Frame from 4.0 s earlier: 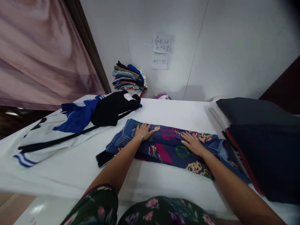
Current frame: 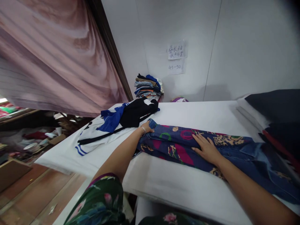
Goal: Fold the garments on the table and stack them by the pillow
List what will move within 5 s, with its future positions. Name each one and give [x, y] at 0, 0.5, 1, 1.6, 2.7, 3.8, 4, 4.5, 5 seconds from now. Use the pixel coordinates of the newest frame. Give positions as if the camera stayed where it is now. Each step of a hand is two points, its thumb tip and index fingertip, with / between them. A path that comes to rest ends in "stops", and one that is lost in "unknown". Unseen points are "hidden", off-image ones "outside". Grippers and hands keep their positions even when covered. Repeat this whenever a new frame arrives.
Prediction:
patterned denim jacket: [192, 150] [192, 150] [192, 150] [192, 150] [192, 150] [192, 150] [192, 150] [192, 150] [180, 152]
right hand: [193, 147]/[192, 135] [186, 158]/[182, 146] [187, 159]/[183, 145] [215, 149]/[217, 137] [245, 170]/[238, 160] [194, 145]/[194, 133] [188, 150]/[189, 137] stops

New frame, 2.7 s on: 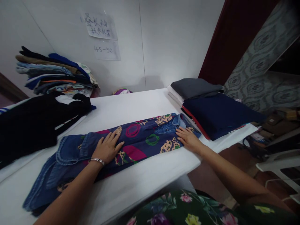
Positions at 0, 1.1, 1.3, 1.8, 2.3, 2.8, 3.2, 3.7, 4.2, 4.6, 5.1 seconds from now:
patterned denim jacket: [133, 144] [133, 144] [133, 144] [133, 144] [135, 148] [140, 146] [146, 143] [150, 139] [151, 136] [158, 130] [161, 130]
left hand: [121, 143]/[121, 132] [123, 143]/[121, 133] [124, 144]/[122, 134] [75, 140]/[58, 146] [87, 143]/[66, 135] [84, 146]/[78, 124] [107, 127]/[105, 110] [138, 109]/[133, 104] [123, 132]/[119, 124] [158, 121]/[153, 117] [162, 131]/[158, 120]
right hand: [179, 136]/[175, 132] [144, 136]/[142, 124] [141, 143]/[139, 130] [143, 143]/[140, 132] [142, 142]/[140, 132] [136, 146]/[131, 135] [117, 125]/[116, 122] [141, 116]/[124, 117] [146, 115]/[125, 120] [170, 109]/[154, 112] [177, 111]/[164, 116]

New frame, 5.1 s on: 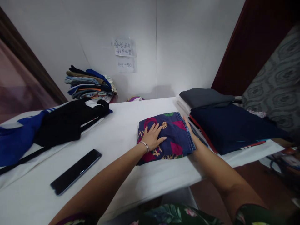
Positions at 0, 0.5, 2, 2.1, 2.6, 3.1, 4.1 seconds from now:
patterned denim jacket: [166, 136] [175, 137] [170, 139] [171, 139] [162, 138] [158, 140] [161, 139]
right hand: [182, 119]/[170, 123] [189, 118]/[181, 123] unknown

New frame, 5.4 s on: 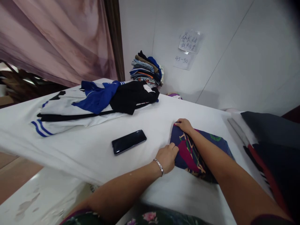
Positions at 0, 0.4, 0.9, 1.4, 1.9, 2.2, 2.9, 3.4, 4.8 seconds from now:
patterned denim jacket: [199, 152] [197, 151] [202, 152] [203, 151] [206, 152] [206, 152] [207, 151] [212, 157] [212, 157]
left hand: [172, 159]/[177, 153] [171, 161]/[176, 156] [171, 162]/[176, 157] [169, 160]/[174, 157] [168, 160]/[173, 157] [169, 161]/[173, 158] [175, 156]/[171, 157] [178, 144]/[170, 137] [176, 139]/[173, 135]
right hand: [175, 124]/[175, 125] [177, 122]/[176, 119] [177, 132]/[176, 127] [209, 141]/[207, 136] [205, 150]/[203, 141] [200, 155]/[199, 143] [224, 174]/[224, 162] [219, 161]/[218, 149] [175, 134]/[174, 128]

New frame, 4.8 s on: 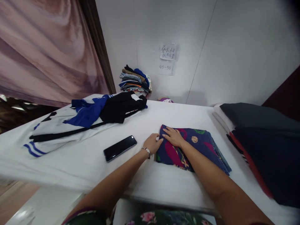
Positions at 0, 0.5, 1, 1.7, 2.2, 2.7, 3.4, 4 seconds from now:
patterned denim jacket: [188, 148] [188, 148] [190, 147] [183, 143] stops
left hand: [163, 139]/[161, 136] [176, 136]/[170, 129] [168, 131]/[162, 127] [166, 131]/[158, 125] [164, 140]/[154, 131] [164, 148]/[156, 132] stops
right hand: [163, 135]/[163, 129] [194, 139]/[194, 133] [210, 145]/[211, 138] [206, 143]/[207, 136] [214, 161]/[214, 148] [220, 164]/[211, 157] [188, 165]/[184, 149] [192, 155]/[190, 143]

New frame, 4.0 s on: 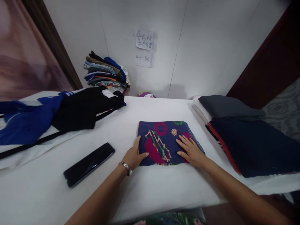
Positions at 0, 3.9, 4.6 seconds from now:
left hand: [147, 152]/[139, 136] [149, 125]/[146, 126] [145, 124]/[144, 127]
right hand: [178, 152]/[175, 139] [170, 132]/[170, 127] [173, 126]/[173, 123]

